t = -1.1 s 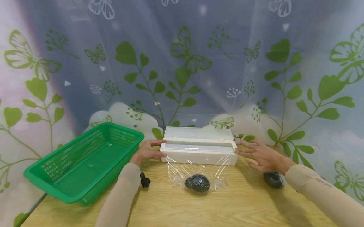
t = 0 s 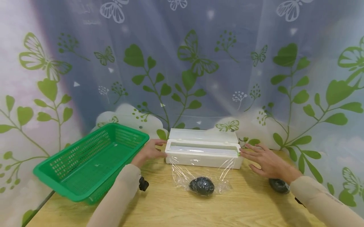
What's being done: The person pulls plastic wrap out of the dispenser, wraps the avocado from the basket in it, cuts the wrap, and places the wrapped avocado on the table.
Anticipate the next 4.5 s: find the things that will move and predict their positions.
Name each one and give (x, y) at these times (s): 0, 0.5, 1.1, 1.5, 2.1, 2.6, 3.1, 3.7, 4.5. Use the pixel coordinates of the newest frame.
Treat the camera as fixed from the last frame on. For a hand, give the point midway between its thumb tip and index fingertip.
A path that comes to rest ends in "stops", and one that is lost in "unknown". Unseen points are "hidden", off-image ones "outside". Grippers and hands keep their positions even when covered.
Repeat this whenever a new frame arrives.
clear plastic wrap sheet: (202, 174) (202, 174) (202, 175) (202, 176) (202, 180) (203, 180) (202, 180) (203, 184) (202, 185)
left hand: (168, 147) (181, 151) (192, 166) (195, 172) (198, 178) stops
right hand: (240, 156) (223, 156) (216, 165) (214, 170) (206, 179) (206, 179) (205, 178) (204, 180) (205, 176)

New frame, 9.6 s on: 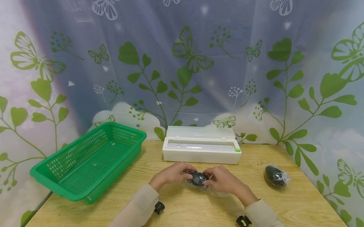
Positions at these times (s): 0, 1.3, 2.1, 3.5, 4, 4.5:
dark avocado: (198, 180) (199, 182) (200, 184) (199, 179) (198, 171) (200, 168)
clear plastic wrap sheet: (198, 180) (200, 191) (199, 192) (199, 186) (197, 178) (201, 170)
right hand: (202, 175) (200, 170) (200, 176) (200, 172) (200, 165) (202, 160)

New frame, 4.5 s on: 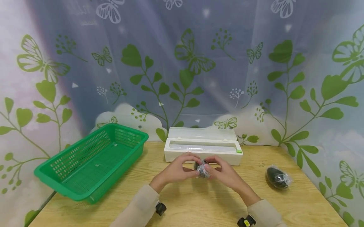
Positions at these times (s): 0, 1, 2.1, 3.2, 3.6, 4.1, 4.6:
dark avocado: (202, 168) (201, 175) (198, 187) stops
clear plastic wrap sheet: (202, 171) (201, 181) (199, 189) stops
left hand: (200, 166) (198, 168) (196, 168) (197, 174) stops
right hand: (203, 161) (202, 169) (202, 176) (201, 175) (202, 177) (204, 175) (202, 173)

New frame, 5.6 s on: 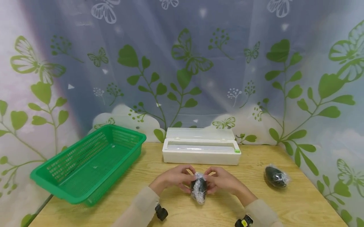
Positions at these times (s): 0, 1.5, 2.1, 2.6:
dark avocado: (198, 187) (181, 174) (184, 175) (191, 175)
clear plastic wrap sheet: (199, 189) (181, 176) (185, 176) (193, 177)
left hand: (196, 173) (179, 162) (176, 161) (172, 162)
right hand: (202, 173) (186, 163) (191, 164) (198, 165)

